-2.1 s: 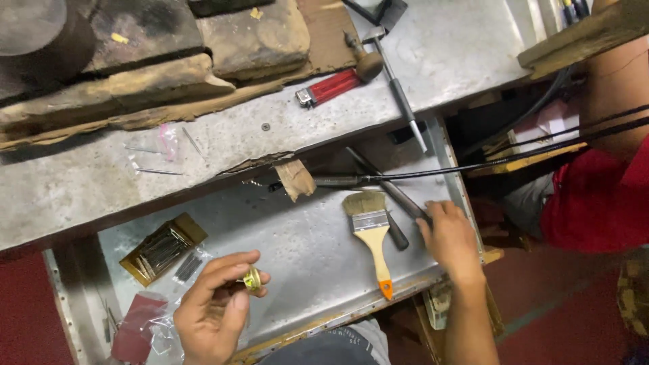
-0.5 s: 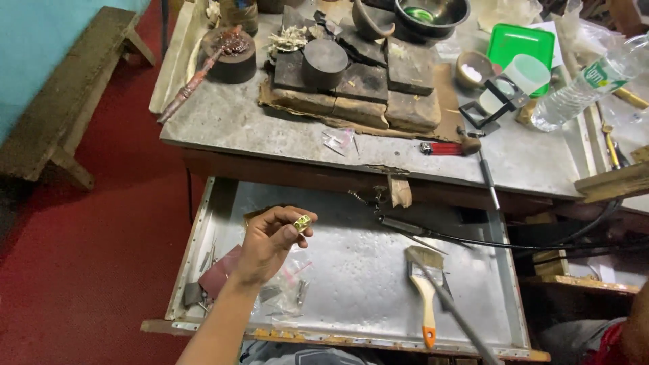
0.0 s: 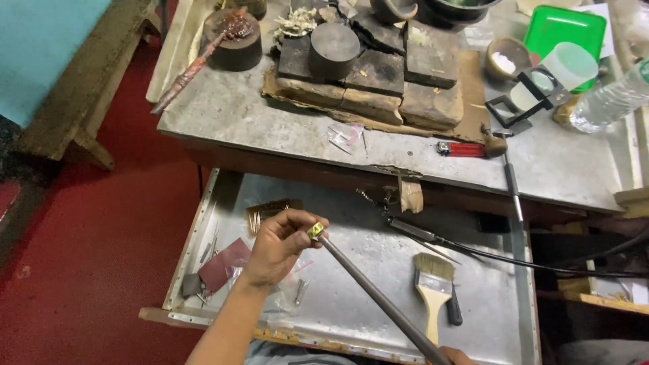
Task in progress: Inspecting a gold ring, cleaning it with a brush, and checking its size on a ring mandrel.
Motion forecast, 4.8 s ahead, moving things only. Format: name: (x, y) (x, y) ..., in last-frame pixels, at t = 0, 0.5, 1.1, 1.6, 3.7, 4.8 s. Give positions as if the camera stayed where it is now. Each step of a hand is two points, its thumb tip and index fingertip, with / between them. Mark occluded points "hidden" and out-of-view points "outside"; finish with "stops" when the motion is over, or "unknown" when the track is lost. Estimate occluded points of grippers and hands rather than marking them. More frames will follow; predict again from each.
gold ring: (316, 230) (342, 246) (362, 277) (370, 309) (360, 264) (356, 271)
tapered steel ring mandrel: hidden (342, 273) (352, 285) (367, 293) (362, 269) (356, 268)
wooden drawer with reddish-brown front: (375, 190) (375, 190) (375, 190) (374, 190) (355, 199) (368, 229)
left hand: (308, 235)/(313, 218) (337, 253)/(339, 220) (347, 276)/(366, 251) (375, 235)/(371, 230) (356, 226)/(352, 235) (267, 244)/(252, 229)

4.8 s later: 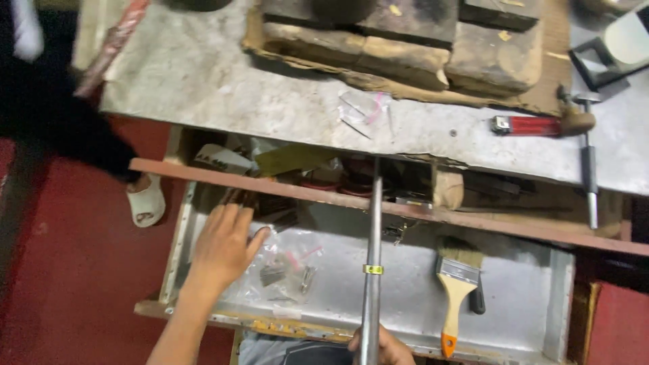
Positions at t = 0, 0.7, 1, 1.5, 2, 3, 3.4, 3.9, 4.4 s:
small amber box of metal burs: (266, 208) (318, 257) (366, 272) (387, 279) (391, 280) (389, 278) (390, 272) (387, 275) (381, 277)
left hand: (269, 234)/(252, 214) (313, 285)/(309, 237) (354, 299)/(360, 257) (372, 307)/(382, 261) (376, 309)/(367, 295) (376, 303)/(379, 296) (373, 300)/(374, 297) (375, 308)/(375, 296) (355, 309)/(367, 295)
right hand: (347, 358)/(348, 346) (391, 279)/(392, 275) (390, 280)/(396, 268) (416, 302)/(410, 295) (400, 311)/(408, 308) (390, 303)/(398, 297) (389, 293)/(404, 289) (388, 297)/(398, 294) (379, 305)/(387, 300)

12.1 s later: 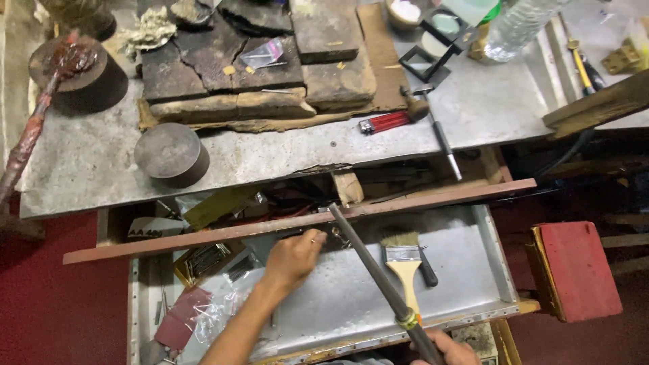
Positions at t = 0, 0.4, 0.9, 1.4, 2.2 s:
gold ring: (409, 320) (401, 284) (318, 180) (283, 144) (263, 119)
tapered steel ring mandrel: (387, 290) (368, 264) (270, 183) (249, 147) (243, 122)
wooden drawer with reddish-brown front: (314, 219) (316, 203) hidden hidden hidden
round steel block: (170, 154) (170, 154) (170, 154) (174, 152) (164, 112)
left hand: (323, 238)/(320, 240) (323, 220)/(324, 217) (285, 219)/(290, 221) (195, 180)/(140, 172) (153, 149)/(173, 153)
right hand: (406, 355)/(410, 346) (419, 310)/(417, 296) (344, 198)/(341, 168) (307, 156)/(310, 134) (291, 122)/(290, 102)

